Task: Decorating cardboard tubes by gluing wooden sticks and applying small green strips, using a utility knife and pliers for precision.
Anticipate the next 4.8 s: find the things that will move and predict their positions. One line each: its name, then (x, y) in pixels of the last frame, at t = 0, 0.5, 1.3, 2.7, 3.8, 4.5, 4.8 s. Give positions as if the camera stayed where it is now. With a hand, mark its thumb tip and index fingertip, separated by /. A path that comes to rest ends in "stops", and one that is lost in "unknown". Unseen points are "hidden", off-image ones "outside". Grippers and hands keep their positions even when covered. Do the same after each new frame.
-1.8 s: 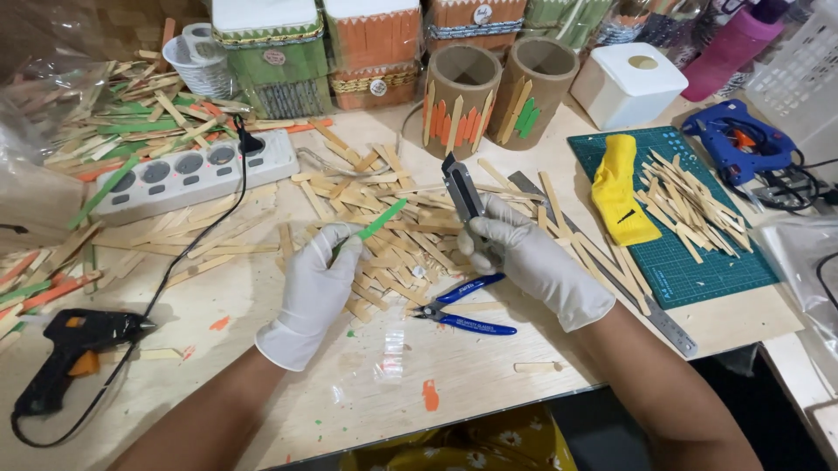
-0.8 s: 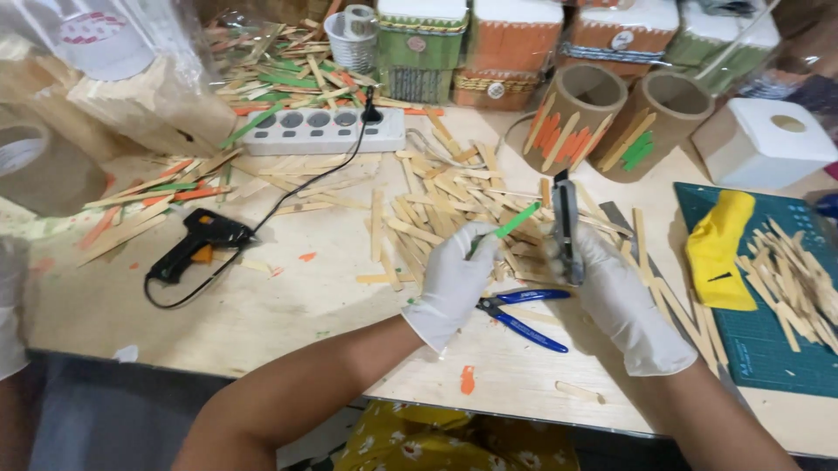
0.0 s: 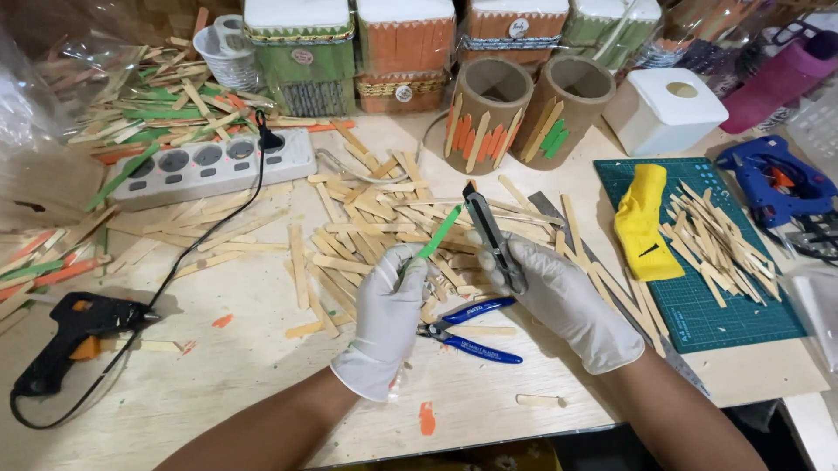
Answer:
metal utility knife: (494, 239) (492, 248) (474, 259) (463, 262) (449, 260) (443, 262) (441, 262)
right hand: (502, 233)/(485, 243) (490, 269)/(487, 262) (472, 270)/(475, 261) (469, 286)/(468, 265) (478, 293)/(456, 256) (467, 296)/(445, 256) (465, 287)/(445, 248)

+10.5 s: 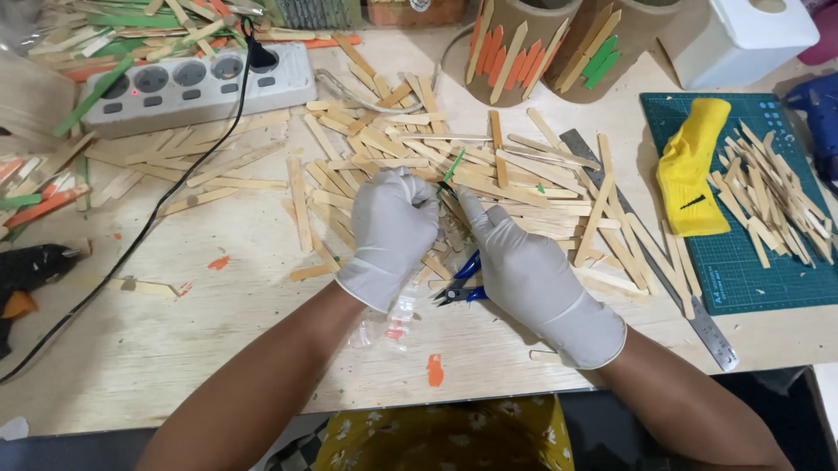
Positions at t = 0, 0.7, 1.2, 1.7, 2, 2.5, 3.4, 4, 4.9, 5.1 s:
metal utility knife: (454, 207) (454, 208) (455, 209) (457, 208) (464, 214) (507, 196) (497, 211) stops
pointed green craft stick: (453, 166) (453, 170) (453, 165) (454, 166) (463, 169) (450, 154) (512, 226) (518, 244) (518, 223) (523, 208)
short green stick piece: hidden hidden hidden hidden hidden hidden hidden hidden (497, 250) (478, 235)
left hand: (431, 205)/(432, 198) (433, 206)/(432, 197) (431, 205)/(430, 196) (431, 203)/(429, 195) (430, 202)/(429, 194) (429, 182)/(423, 172) (495, 250)/(489, 239) (482, 254)/(478, 249) (497, 259)/(492, 251) (478, 244)/(480, 231)
right hand: (498, 254)/(466, 200) (499, 255)/(464, 202) (489, 249)/(460, 198) (487, 243)/(464, 191) (503, 249)/(475, 193) (517, 213)/(514, 188) (506, 209)/(502, 224) (512, 233)/(515, 233) (512, 211)/(508, 230) (513, 192)/(510, 204)

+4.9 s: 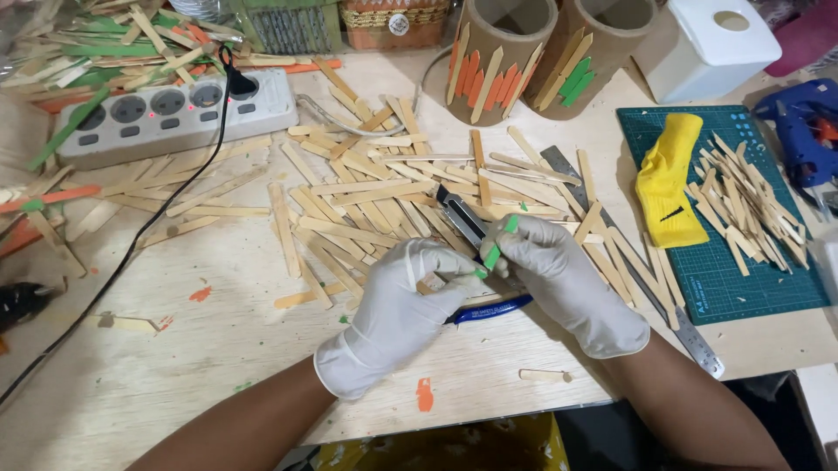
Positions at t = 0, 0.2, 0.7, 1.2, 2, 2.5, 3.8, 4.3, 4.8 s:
pointed green craft stick: (500, 243) (503, 228) (500, 224) (481, 243) (492, 222) (448, 280) (438, 346) stops
short green stick piece: (479, 273) (460, 258) (463, 272) (467, 286) (421, 252) (398, 221) (436, 271) (495, 228) (607, 76)
left hand: (479, 282)/(474, 274) (460, 268)/(462, 254) (436, 265)/(434, 257) (461, 274)/(450, 289) (447, 258)/(455, 243) (397, 234)/(416, 218) (436, 287)/(443, 199) (434, 278)/(433, 188) (419, 249)/(412, 190)
right hand: (493, 232)/(489, 251) (493, 214)/(491, 226) (490, 224)/(491, 235) (464, 265)/(479, 261) (480, 238)/(485, 234) (459, 303)/(459, 292) (449, 286)/(455, 273) (497, 235)/(504, 228) (602, 92)/(608, 92)

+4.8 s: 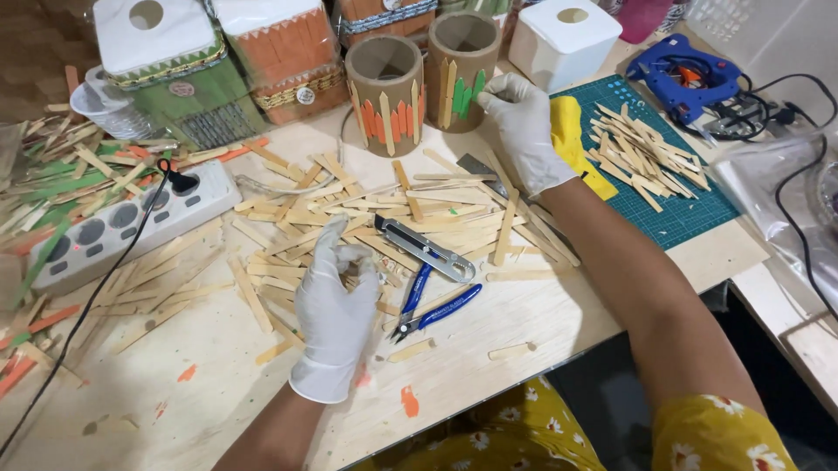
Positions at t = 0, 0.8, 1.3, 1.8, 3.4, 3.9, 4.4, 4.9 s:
short orange stick piece: (511, 351) (511, 351) (511, 351) (511, 351) (511, 351) (511, 351) (511, 351) (509, 231)
left hand: (364, 268)/(342, 220) (370, 268)/(354, 224) stops
right hand: (482, 97)/(484, 96) (479, 93)/(484, 92) (481, 92)/(482, 91) (485, 90)/(484, 90) (473, 148)/(475, 150) (508, 149)/(501, 142) (511, 347)/(505, 331) (490, 324)/(472, 300)

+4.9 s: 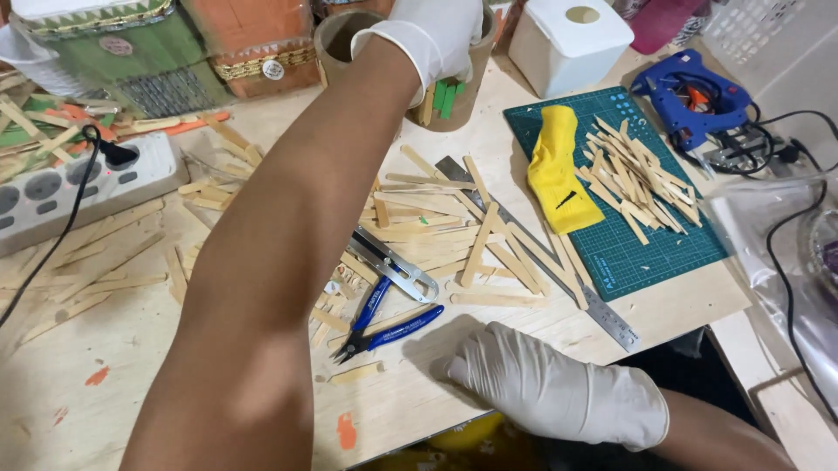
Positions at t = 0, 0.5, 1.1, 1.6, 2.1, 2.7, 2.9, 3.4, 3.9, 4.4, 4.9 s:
pointed green craft stick: (356, 373) (356, 373) (356, 373) (356, 373) (356, 373) (356, 373) (356, 373) (351, 372) (520, 89) (496, 95) (497, 97)
short green stick piece: hidden hidden hidden hidden hidden hidden outside (369, 204) (410, 148) (438, 110) (459, 81)
short orange stick piece: (472, 254) (486, 134) (479, 88) (470, 201) (478, 311) stops
left hand: (466, 68)/(460, 41) (460, 79)/(446, 60) (452, 80)/(437, 59) unknown
right hand: (437, 366)/(421, 335) (498, 153)/(486, 143) (482, 110)/(485, 97) (484, 205)/(482, 196) (478, 308)/(463, 299) (430, 321)/(421, 316) (366, 388)/(367, 382) (367, 372)/(383, 368) (524, 100)/(510, 95) (466, 102)/(470, 97) (457, 99)/(463, 93)

